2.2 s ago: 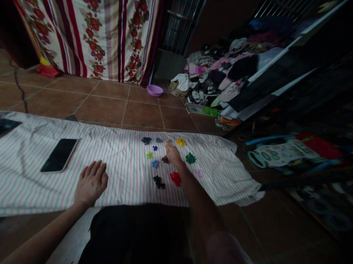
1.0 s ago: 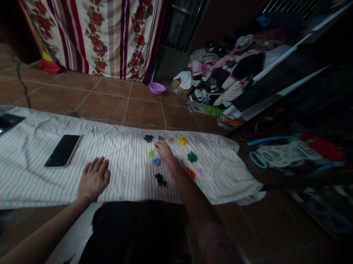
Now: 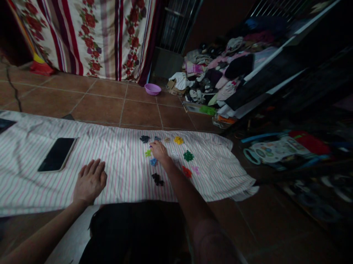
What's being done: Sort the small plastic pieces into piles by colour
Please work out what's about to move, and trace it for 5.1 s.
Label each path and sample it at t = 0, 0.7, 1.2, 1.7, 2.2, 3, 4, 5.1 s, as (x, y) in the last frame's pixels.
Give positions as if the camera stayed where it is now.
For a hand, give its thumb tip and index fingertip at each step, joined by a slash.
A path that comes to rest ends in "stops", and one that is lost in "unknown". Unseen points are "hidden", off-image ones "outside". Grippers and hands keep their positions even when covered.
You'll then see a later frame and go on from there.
small bunch of dark blue plastic pieces: (151, 147) (151, 147) (153, 147) (155, 147) (156, 147) stops
right hand: (151, 148)/(149, 147) (153, 148)/(148, 146) (152, 148)/(147, 146) (152, 148)/(149, 148) (156, 148)/(154, 148) (157, 145)/(154, 147) (158, 148)/(154, 149) (146, 154)/(146, 155)

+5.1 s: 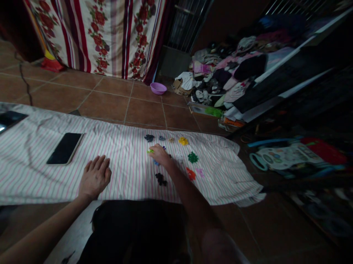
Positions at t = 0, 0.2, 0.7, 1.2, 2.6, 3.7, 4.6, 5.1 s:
left hand: (108, 170)/(111, 160) (107, 169)/(110, 160) (144, 156)/(145, 147) (151, 154)/(153, 149) (153, 154)/(155, 147) (152, 153)/(155, 148) (152, 153)/(154, 146) (146, 155)/(147, 148)
right hand: (150, 154)/(150, 154) (152, 156)/(149, 150) (159, 155)/(152, 152) (158, 154)/(152, 150) (163, 148)/(158, 147) (164, 150)/(160, 147) stops

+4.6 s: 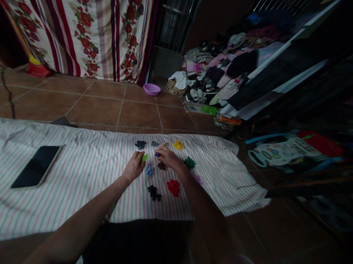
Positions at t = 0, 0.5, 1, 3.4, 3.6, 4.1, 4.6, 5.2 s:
left hand: (143, 161)/(146, 153) (136, 165)/(137, 157) (101, 193)/(107, 184) (100, 186)/(106, 181) stops
right hand: (160, 157)/(154, 153) (157, 158)/(154, 152) (156, 155)/(153, 155) (141, 156)/(140, 161) (150, 154)/(146, 153) (177, 162)/(172, 160) (178, 169)/(173, 166) (156, 174)/(151, 171)

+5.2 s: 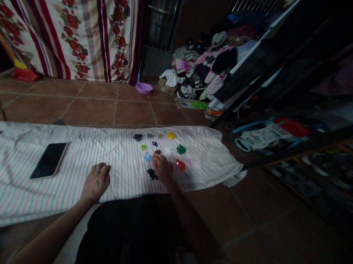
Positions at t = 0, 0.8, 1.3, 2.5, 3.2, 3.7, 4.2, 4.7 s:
left hand: (107, 172)/(109, 168) (107, 173)/(110, 169) (107, 172)/(110, 169) (106, 173)/(110, 169) (106, 172)/(110, 169) (106, 172)/(110, 168) (106, 172)/(110, 169) (107, 180)/(110, 172)
right hand: (154, 160)/(149, 158) (153, 167)/(147, 165) (154, 163)/(149, 163) (171, 174)/(172, 167) (176, 175)/(175, 168) (177, 174)/(176, 167) (180, 173)/(178, 168) (177, 175)/(174, 171)

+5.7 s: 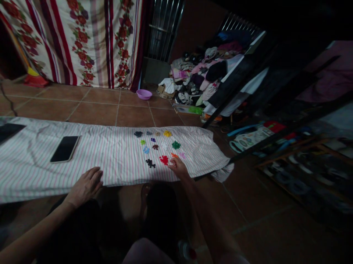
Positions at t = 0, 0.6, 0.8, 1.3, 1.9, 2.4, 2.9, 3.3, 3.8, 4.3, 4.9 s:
right hand: (169, 164)/(171, 163) (166, 163)/(168, 165) (166, 164)/(169, 166) (168, 164)/(168, 166) (154, 168)/(153, 171) (155, 167)/(153, 168) (156, 165)/(153, 161) (154, 164)/(151, 158) (146, 165)/(143, 163) (149, 167)/(147, 161) (186, 161)/(186, 158)

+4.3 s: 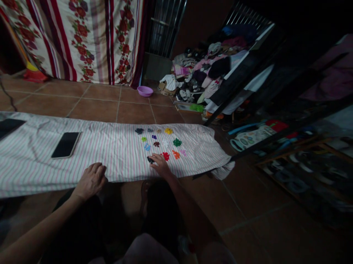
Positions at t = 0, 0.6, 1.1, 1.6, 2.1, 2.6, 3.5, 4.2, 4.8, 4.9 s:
left hand: (103, 175)/(106, 170) (102, 176)/(106, 170) (103, 177)/(106, 170) (103, 177)/(106, 169) (103, 176)/(107, 169) (104, 177)/(107, 169) (105, 176)/(107, 170) (104, 164)/(106, 164) stops
right hand: (150, 164)/(148, 158) (187, 158)/(186, 156) (187, 155)/(185, 152) (182, 154)/(179, 151) (184, 157)/(180, 151) (184, 156)/(179, 151) (185, 153)/(181, 150) (169, 149)/(163, 141) stops

